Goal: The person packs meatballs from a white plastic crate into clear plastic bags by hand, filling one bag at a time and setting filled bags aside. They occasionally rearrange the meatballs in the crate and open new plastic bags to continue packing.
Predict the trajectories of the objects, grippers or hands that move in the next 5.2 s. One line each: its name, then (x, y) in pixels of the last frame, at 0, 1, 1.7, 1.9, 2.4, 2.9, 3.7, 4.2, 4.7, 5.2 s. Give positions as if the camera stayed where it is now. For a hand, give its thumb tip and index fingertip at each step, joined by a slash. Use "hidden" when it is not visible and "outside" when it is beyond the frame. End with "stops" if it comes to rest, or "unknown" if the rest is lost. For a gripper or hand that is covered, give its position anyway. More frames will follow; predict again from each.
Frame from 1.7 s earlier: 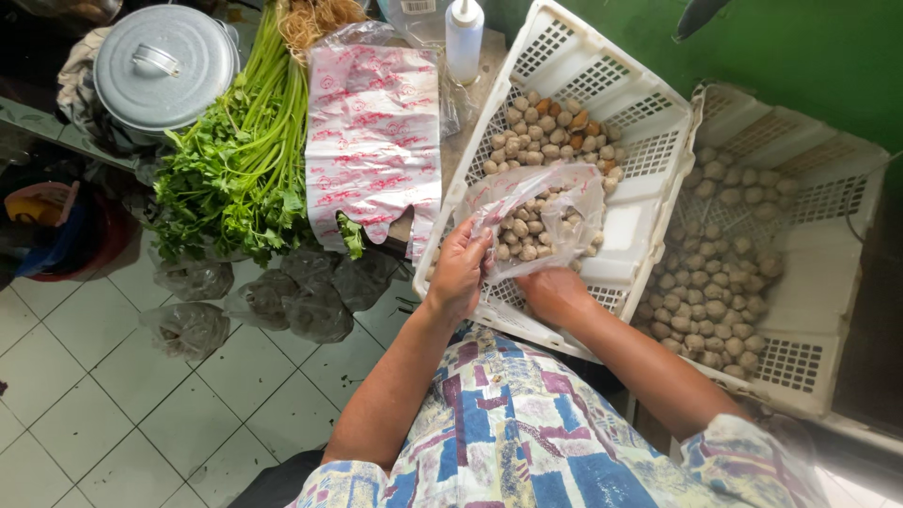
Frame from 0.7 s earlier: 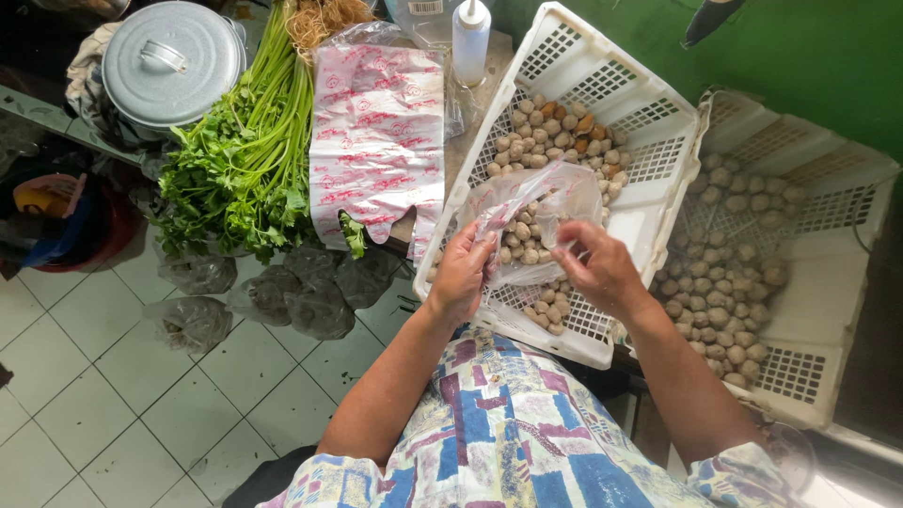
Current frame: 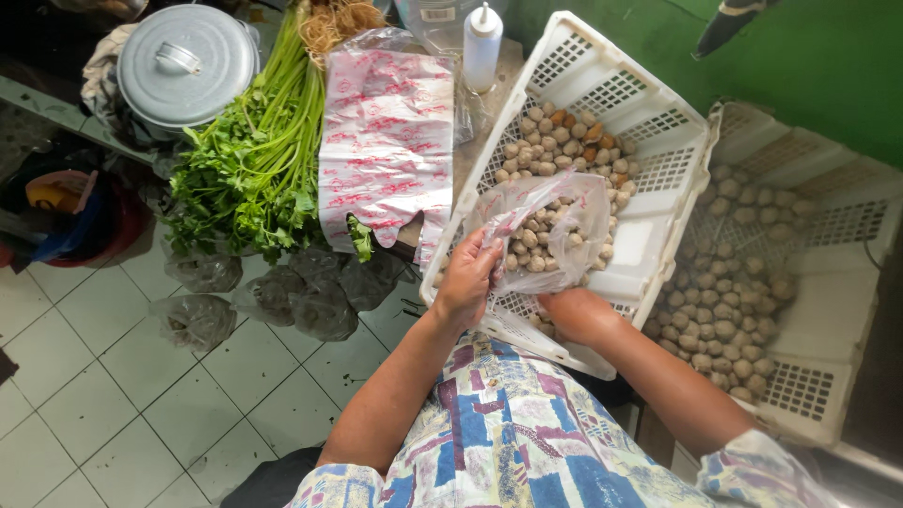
clear plastic bag of meatballs: (543, 236) (546, 236) (541, 237) (539, 234) (533, 228) (553, 220) (631, 245) (563, 229) (534, 239) (534, 239)
left hand: (503, 243)/(512, 228) (502, 242)/(511, 229) (502, 246)/(513, 234) (501, 245)/(511, 238) (501, 245)/(513, 241) (513, 226)/(521, 216) (603, 23)/(624, 91) (505, 184)/(518, 199) (424, 110)/(411, 90) (510, 58)/(483, 9)
right hand: (543, 312)/(549, 315) (567, 308)/(562, 299) (573, 329)/(563, 322) (560, 332)/(564, 333) (532, 254)/(532, 218) (628, 217)/(628, 194) outside (654, 173)/(675, 112) (624, 269)/(663, 232) (640, 371)/(671, 349)

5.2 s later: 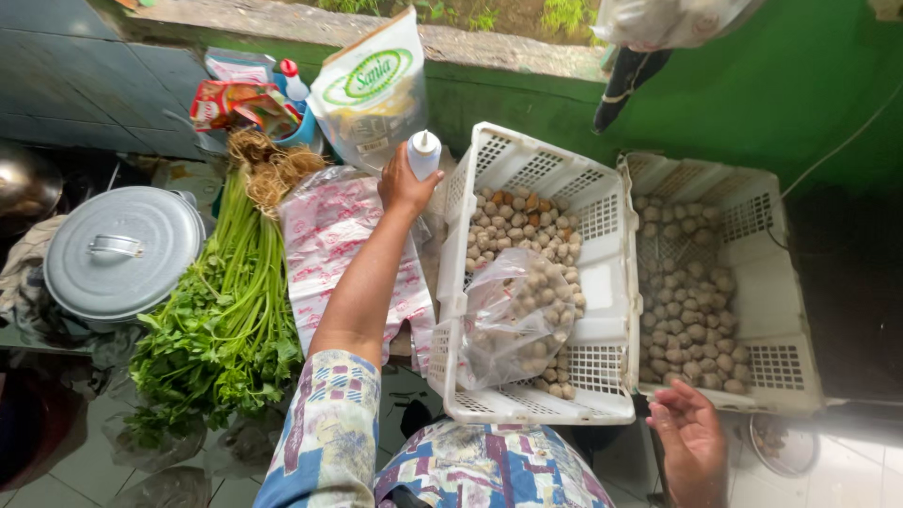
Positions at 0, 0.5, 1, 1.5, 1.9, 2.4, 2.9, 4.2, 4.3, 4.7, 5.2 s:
clear plastic bag of meatballs: (516, 317) (516, 317) (516, 317) (531, 328) (541, 332) (536, 331) (540, 333) hidden hidden (527, 330) (539, 326)
white plastic squeeze bottle: (423, 157) (492, 254) (616, 327) (626, 319) (580, 304) (572, 303) (622, 285) (407, 150) (408, 151) (423, 159) (423, 159)
left hand: (446, 169)/(410, 136) (518, 280)/(485, 234) (521, 327)/(476, 316) (626, 320)/(618, 309) (661, 324)/(657, 314) (657, 319)/(653, 305) (641, 352)/(627, 322) (496, 366)/(480, 339) (494, 361)/(480, 328) (449, 375)/(469, 322) (513, 330)/(508, 328)
right hand: (655, 410)/(671, 380) (571, 374)/(594, 320) (614, 369)/(613, 309) (660, 340)/(627, 286) (602, 295)/(601, 289) (597, 289)/(592, 282) (643, 314)/(607, 267) (377, 150)/(427, 138) (369, 147)/(419, 136) (510, 295)/(513, 260) (549, 285)/(546, 281)

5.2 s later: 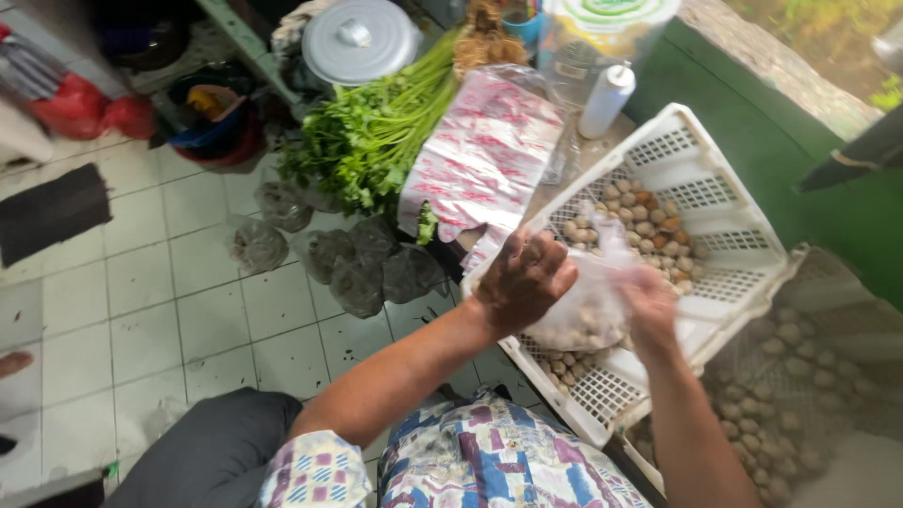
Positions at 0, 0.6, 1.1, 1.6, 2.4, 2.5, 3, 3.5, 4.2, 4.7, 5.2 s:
clear plastic bag of meatballs: (583, 299) (608, 304) (236, 413) (197, 455) (379, 408) (367, 413) (306, 413) (201, 364) (216, 312) (108, 351) (33, 382)
left hand: (558, 276)/(556, 274) (500, 274)/(527, 225) (261, 408)/(286, 367) (205, 454)/(224, 430) (421, 438)/(403, 398) (418, 432)/(393, 385) (338, 445)/(331, 378) (218, 370)/(247, 343) (220, 309)/(224, 322) (127, 355)/(129, 371) (51, 396)/(43, 406)
right hand: (622, 279)/(622, 273) (694, 299)/(673, 294) (396, 307)/(392, 301) (264, 432)/(275, 428) (432, 391)/(428, 381) (421, 414)/(415, 401) (369, 400)/(363, 377) (272, 389)/(248, 361) (388, 343)/(389, 329) (326, 329)/(335, 319) unknown

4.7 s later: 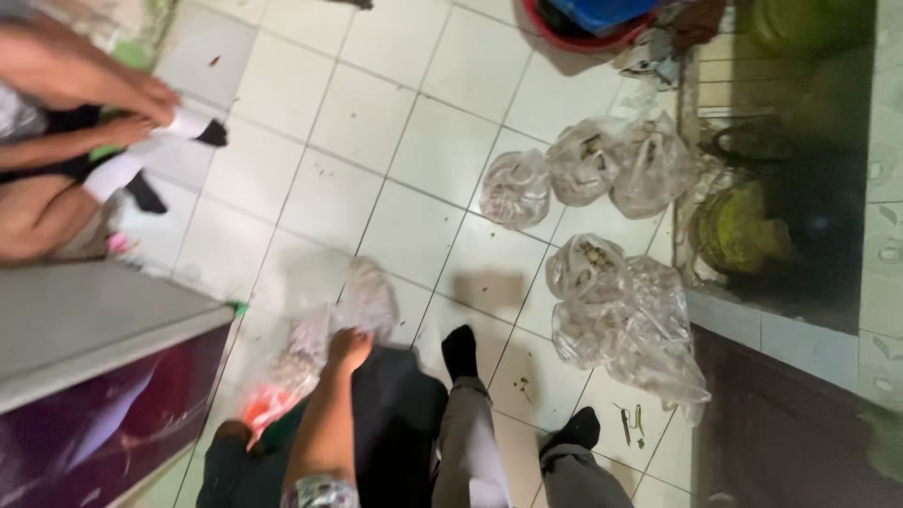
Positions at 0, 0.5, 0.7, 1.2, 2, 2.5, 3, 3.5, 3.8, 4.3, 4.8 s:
clear plastic bag of meatballs: (365, 301) (258, 257) (272, 287) hidden hidden hidden hidden hidden hidden hidden hidden
left hand: (381, 320)/(369, 331) (271, 290)/(254, 283) (283, 334)/(265, 323) outside/(602, 498) outside outside outside outside outside outside outside

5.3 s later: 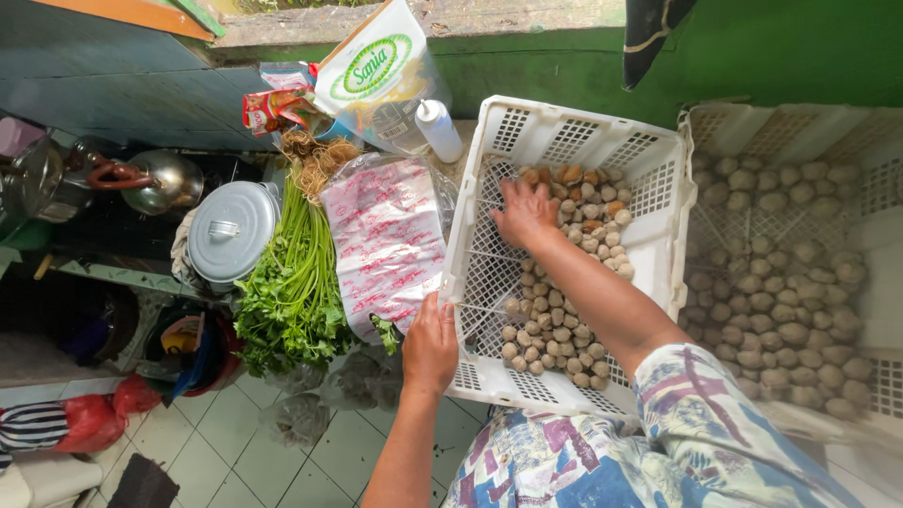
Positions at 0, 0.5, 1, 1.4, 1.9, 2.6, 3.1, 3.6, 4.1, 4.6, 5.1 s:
right hand: (490, 216)/(503, 184) (513, 185)/(517, 176) (532, 237)/(520, 222) (547, 190)/(549, 171) (523, 280)/(540, 253) (529, 225)/(534, 205) (541, 179)/(528, 146) (559, 243)/(573, 219) (603, 195)/(601, 182) (619, 205)/(621, 204) (598, 215)/(597, 193)

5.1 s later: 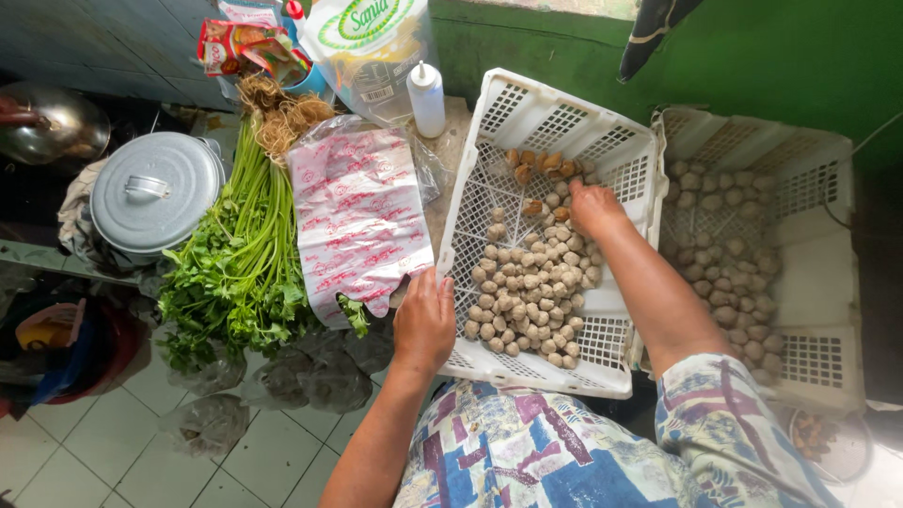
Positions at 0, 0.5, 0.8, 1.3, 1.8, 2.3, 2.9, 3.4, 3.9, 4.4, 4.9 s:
left hand: (447, 280)/(437, 271) (452, 279)/(444, 274) (450, 280)/(441, 270) (447, 281)/(434, 271) (445, 282)/(434, 271) (446, 280)/(434, 268) (447, 283)/(436, 272) (452, 278)/(445, 278) (401, 292)/(404, 288) (386, 279)/(368, 253) (392, 284)/(374, 247)
right hand: (572, 204)/(570, 183) (561, 217)/(557, 205) (547, 218)/(555, 208) (496, 156)/(479, 138) (538, 216)/(521, 205) (524, 150)/(519, 135) (535, 191)/(524, 178) (462, 141)/(455, 128) (579, 312)/(586, 285) (592, 329)/(609, 311) (570, 329)/(582, 307)

